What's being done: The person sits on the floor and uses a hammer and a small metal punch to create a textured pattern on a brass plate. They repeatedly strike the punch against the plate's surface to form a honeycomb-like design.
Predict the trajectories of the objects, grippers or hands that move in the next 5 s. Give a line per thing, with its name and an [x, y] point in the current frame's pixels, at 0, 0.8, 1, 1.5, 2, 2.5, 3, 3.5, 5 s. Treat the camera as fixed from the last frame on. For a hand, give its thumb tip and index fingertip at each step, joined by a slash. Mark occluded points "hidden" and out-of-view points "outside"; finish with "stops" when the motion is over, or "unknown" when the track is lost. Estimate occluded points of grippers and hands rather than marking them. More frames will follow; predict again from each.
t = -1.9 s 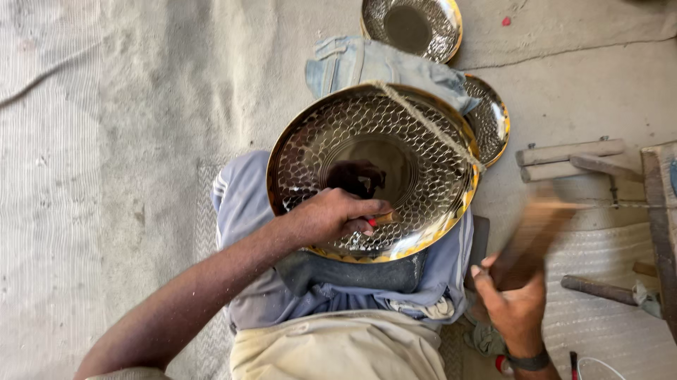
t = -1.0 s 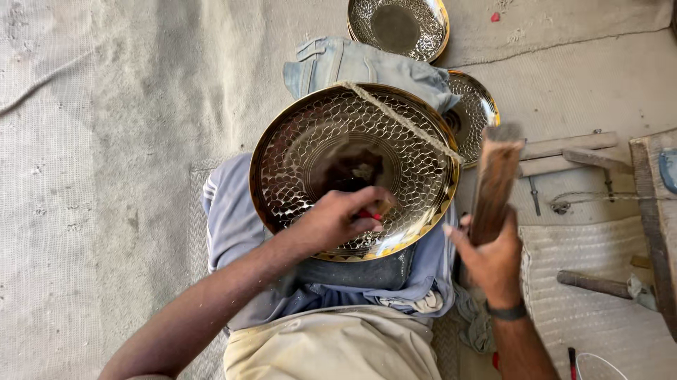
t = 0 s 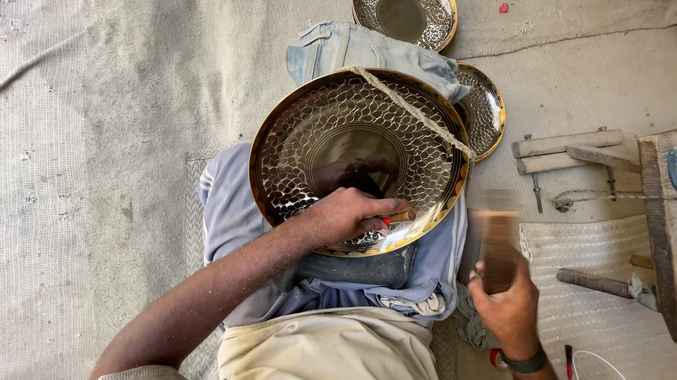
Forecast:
wooden mallet bar: [497, 249] [488, 251] [469, 254] [488, 254] [458, 267] [484, 270] [494, 268] [461, 273] [491, 237]
small punch with red band: [395, 218] [397, 218] [395, 217] [397, 222] [395, 233] [397, 231] [397, 235] [398, 238] [360, 192]
left hand: [385, 230]/[410, 205] [383, 231]/[410, 207] [382, 232]/[409, 211] [385, 236]/[412, 212] [386, 240]/[413, 222] [384, 242]/[415, 223] [390, 232]/[416, 226] [387, 234]/[412, 231] [366, 213]/[361, 182]
right hand: [478, 273]/[502, 242] [479, 281]/[501, 247] [477, 286]/[492, 252] [456, 291]/[475, 271] [466, 302]/[483, 270] [469, 300]/[496, 269] [467, 293]/[494, 269] [464, 309]/[484, 277] [456, 271]/[481, 255]

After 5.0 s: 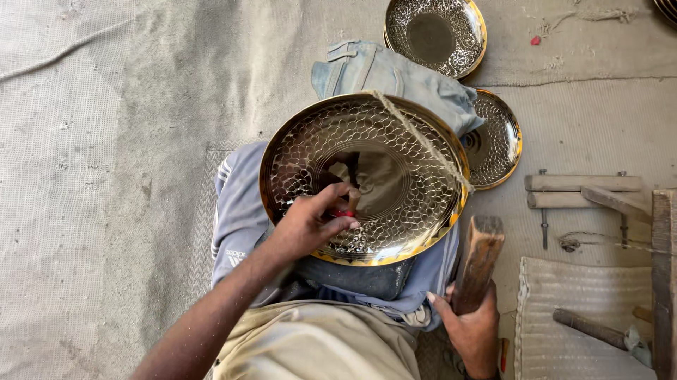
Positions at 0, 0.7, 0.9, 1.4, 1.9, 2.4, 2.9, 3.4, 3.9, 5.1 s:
wooden mallet bar: [476, 269] [387, 230] [384, 228] [374, 193] [378, 210] [399, 213] [400, 214] [384, 193] [383, 195] [412, 168]
small punch with red band: [350, 206] [315, 235] [319, 236] [316, 229] [320, 231] [324, 233] [325, 229] [321, 225] stops
left hand: [353, 226]/[353, 196] [326, 242]/[315, 231] [328, 240]/[315, 225] [330, 240]/[317, 223] [332, 240]/[320, 226] [336, 239]/[325, 227] [337, 237]/[326, 227] [333, 238]/[320, 216] [333, 238]/[321, 218] [332, 237]/[325, 213]
right hand: [435, 297]/[463, 286] [414, 268]/[415, 213] [423, 250]/[387, 195] [417, 226]/[390, 171] [438, 230]/[391, 180] [447, 219]/[400, 180] [451, 225]/[403, 182] [418, 229]/[403, 171] [426, 235]/[408, 179] [419, 230]/[419, 173]

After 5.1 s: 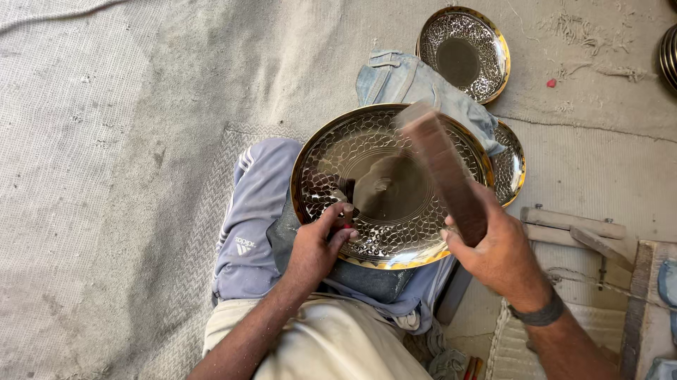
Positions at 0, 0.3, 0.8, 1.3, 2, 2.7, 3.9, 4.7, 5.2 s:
wooden mallet bar: [446, 177] [416, 207] [423, 204] [419, 212] [471, 246] [432, 243] [483, 243] [434, 245] [435, 265]
small punch with red band: [346, 217] [347, 217] [346, 218] [347, 219] [371, 221] stops
left hand: [351, 231]/[347, 207] [354, 233]/[347, 206] [351, 232]/[348, 207] [353, 232]/[348, 207] [369, 239]/[377, 207] stops
right hand: [443, 236]/[453, 183] [452, 246]/[447, 191] [451, 254]/[453, 200] [454, 251]/[453, 202] [452, 285]/[475, 253] [452, 297]/[465, 246] [456, 281]/[479, 251] [448, 290]/[465, 249] [450, 297]/[460, 255]

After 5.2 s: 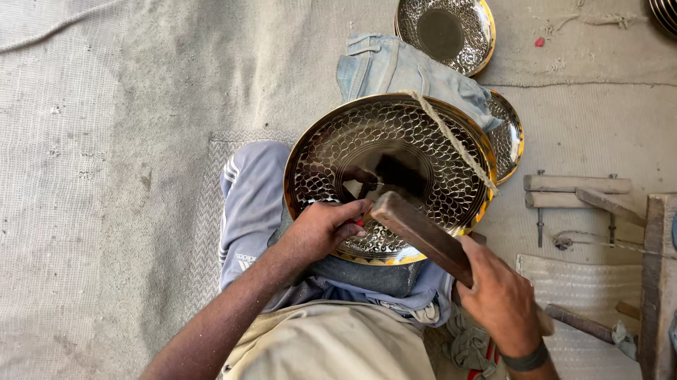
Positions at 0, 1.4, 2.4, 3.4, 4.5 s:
wooden mallet bar: [439, 249] [460, 215] [428, 236] [485, 252] [498, 242]
small punch with red band: [363, 218] [360, 212] [361, 214] [387, 213] [395, 220]
left hand: [364, 233]/[371, 205] [359, 230]/[365, 200] [357, 229]/[368, 199] [387, 230]/[393, 199] [393, 235]/[404, 208]
right hand: [459, 279]/[463, 235] [455, 263]/[472, 222] [453, 279]/[460, 229] [465, 277]/[495, 259] [484, 276]/[516, 244]

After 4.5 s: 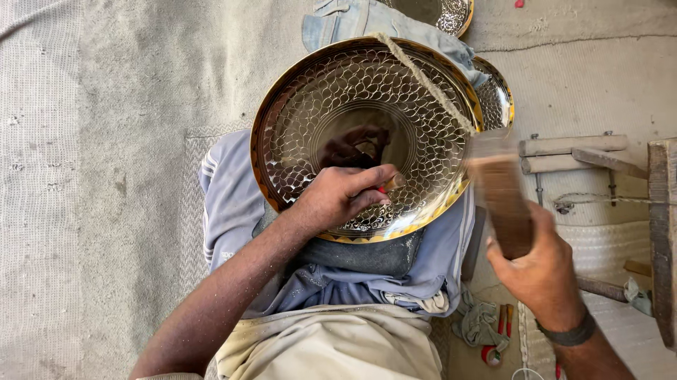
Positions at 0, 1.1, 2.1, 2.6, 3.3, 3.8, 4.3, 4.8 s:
wooden mallet bar: [504, 201] [490, 204] [481, 217] [480, 225] [501, 205] [517, 199] [484, 218] [484, 204]
small punch with red band: [388, 186] [389, 184] [400, 189] [399, 191] [401, 179] [400, 179] [398, 183] [392, 175]
left hand: [387, 203]/[396, 172] [388, 195]/[398, 163] [393, 204]/[412, 174] [393, 205]/[413, 176] [396, 196]/[405, 164] [398, 196]/[406, 164] [395, 196]/[409, 164] [396, 185]/[400, 162]
right hand: [491, 241]/[524, 200] [489, 254]/[510, 211] [493, 257]/[513, 217] [498, 264]/[514, 222] [498, 238]/[521, 195] [507, 233]/[539, 191] [513, 246]/[523, 209] [492, 247]/[512, 206]

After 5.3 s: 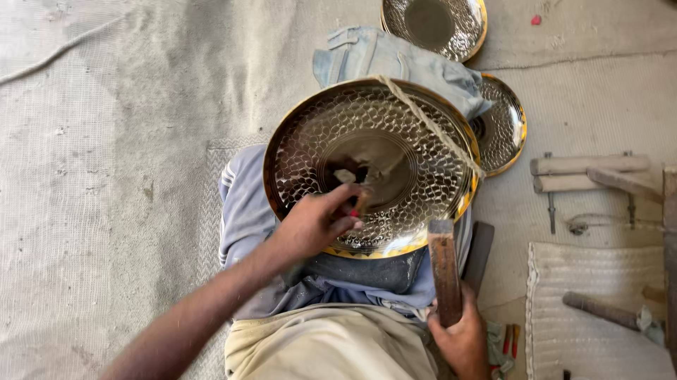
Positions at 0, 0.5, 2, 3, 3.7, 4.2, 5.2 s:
wooden mallet bar: [445, 274] [399, 196] [496, 250] [463, 283] [527, 297] [452, 280] [493, 283]
small punch with red band: [358, 206] [325, 221] [376, 224] [388, 241] stops
left hand: [356, 226]/[356, 198] [336, 232]/[322, 211] [371, 239]/[383, 212] [375, 255]/[404, 233] stops
right hand: [432, 311]/[453, 281] [437, 234]/[430, 177] [456, 285]/[482, 269] [445, 321]/[464, 292] [466, 309]/[499, 290] [454, 313]/[473, 290] [452, 315]/[478, 285]

